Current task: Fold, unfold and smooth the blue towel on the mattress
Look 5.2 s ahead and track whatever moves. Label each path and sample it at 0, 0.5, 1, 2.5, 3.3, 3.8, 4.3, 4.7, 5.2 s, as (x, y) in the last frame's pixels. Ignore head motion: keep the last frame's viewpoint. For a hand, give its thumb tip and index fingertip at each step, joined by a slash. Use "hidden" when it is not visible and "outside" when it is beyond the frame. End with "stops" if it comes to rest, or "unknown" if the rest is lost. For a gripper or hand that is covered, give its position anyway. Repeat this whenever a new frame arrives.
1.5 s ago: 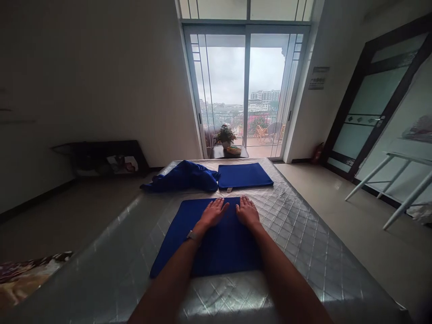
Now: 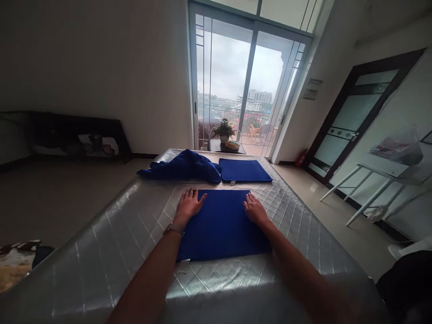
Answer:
left hand: (206, 195)/(196, 189) (205, 195)/(195, 189) (214, 195)/(208, 187) (204, 210)/(192, 201) (246, 225)/(239, 212) (195, 237)/(186, 220) (202, 236)/(192, 220) (254, 248)/(247, 228) (199, 245)/(187, 227)
right hand: (244, 202)/(246, 195) (244, 204)/(247, 196) (243, 204)/(247, 196) (245, 220)/(248, 209) (247, 221)/(248, 210) (248, 223)/(250, 210) (252, 241)/(252, 225) stops

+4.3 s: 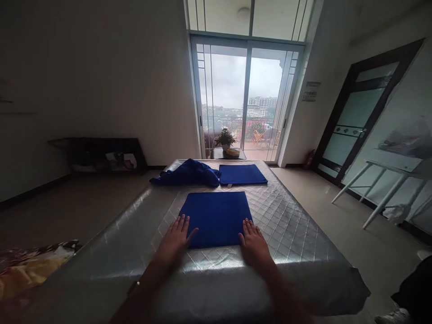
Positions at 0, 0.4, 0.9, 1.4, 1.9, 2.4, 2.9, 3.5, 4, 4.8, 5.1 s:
left hand: (199, 230)/(192, 218) (241, 239)/(238, 223) (196, 238)/(187, 223) (199, 239)/(188, 223) (199, 241)/(188, 223) (209, 235)/(199, 221) (239, 210)/(235, 203) (199, 207)/(191, 202) stops
right hand: (241, 234)/(243, 221) (241, 234)/(243, 222) (241, 233)/(243, 221) (242, 225)/(243, 216) (237, 208)/(241, 201) (238, 208)/(241, 201) (239, 209)/(240, 201) (238, 209)/(241, 201) (238, 208)/(241, 201) (236, 198)/(239, 192) (236, 198)/(240, 192)

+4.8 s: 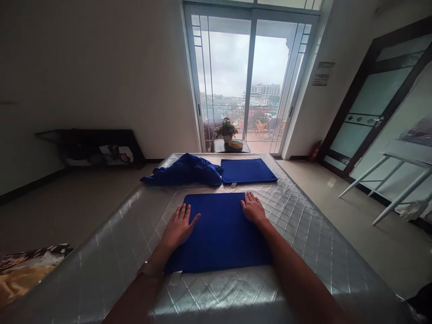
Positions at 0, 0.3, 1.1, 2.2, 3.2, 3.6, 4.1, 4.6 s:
left hand: (199, 216)/(189, 206) (199, 216)/(187, 206) (243, 201)/(237, 195) (204, 201)/(194, 195) (216, 200)/(210, 192) (247, 203)/(244, 197) (196, 207)/(191, 200) (198, 208)/(193, 200)
right hand: (242, 201)/(246, 193) (242, 201)/(246, 193) (243, 202)/(246, 193) (243, 202)/(245, 193) (243, 208)/(246, 199) (244, 209)/(245, 199) (243, 208)/(247, 199) (244, 212)/(246, 201)

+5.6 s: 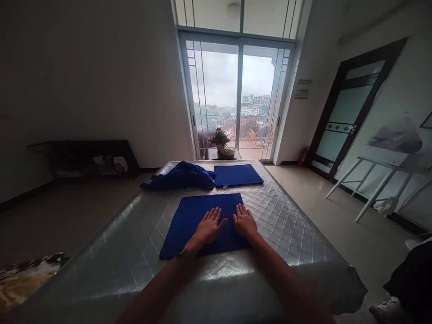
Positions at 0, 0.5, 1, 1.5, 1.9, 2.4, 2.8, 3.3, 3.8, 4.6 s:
left hand: (224, 220)/(220, 210) (189, 230)/(184, 218) (221, 228)/(216, 216) (201, 237)/(195, 223) (194, 244)/(185, 226) (194, 246)/(185, 226) (222, 225)/(215, 214) (214, 217)/(208, 209) (194, 223)/(186, 212) unknown
right hand: (234, 215)/(237, 206) (235, 217)/(237, 207) (235, 230)/(239, 218) (235, 230)/(238, 218) (235, 230)/(239, 218) (233, 215)/(237, 206) (233, 216)/(237, 206) (233, 216)/(236, 206) (233, 215)/(236, 206) (230, 201)/(234, 194)

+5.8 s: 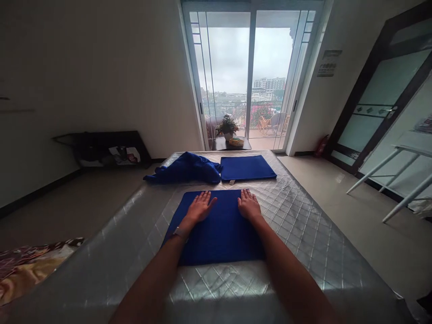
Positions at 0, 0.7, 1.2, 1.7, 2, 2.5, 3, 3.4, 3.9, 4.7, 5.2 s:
left hand: (215, 199)/(210, 193) (201, 199)/(194, 193) (201, 198)/(194, 192) (236, 210)/(233, 199) (223, 210)/(217, 200) (198, 213)/(191, 203) (198, 213)/(191, 203) (198, 213)/(193, 201) (221, 234)/(219, 218) (189, 244)/(184, 225) (230, 255)/(229, 230)
right hand: (239, 198)/(242, 190) (239, 198)/(243, 190) (239, 205)/(243, 196) (239, 205)/(243, 196) (240, 205)/(243, 196) (241, 206)/(243, 195) (242, 224)/(247, 211) (242, 224)/(246, 211) (242, 224)/(247, 211) (243, 226)/(246, 212) (244, 247)/(247, 229)

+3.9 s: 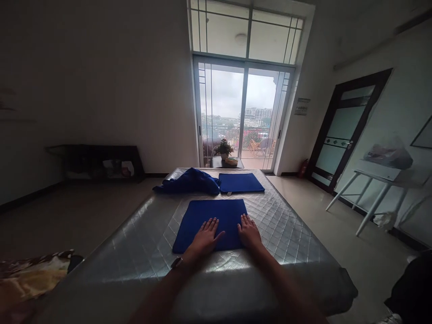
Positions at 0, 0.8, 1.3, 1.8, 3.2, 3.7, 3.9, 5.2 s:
left hand: (222, 232)/(219, 221) (197, 240)/(191, 226) (230, 245)/(229, 228) (195, 246)/(189, 232) (199, 246)/(192, 232) stops
right hand: (238, 225)/(241, 215) (239, 225)/(241, 216) (240, 241)/(242, 228) stops

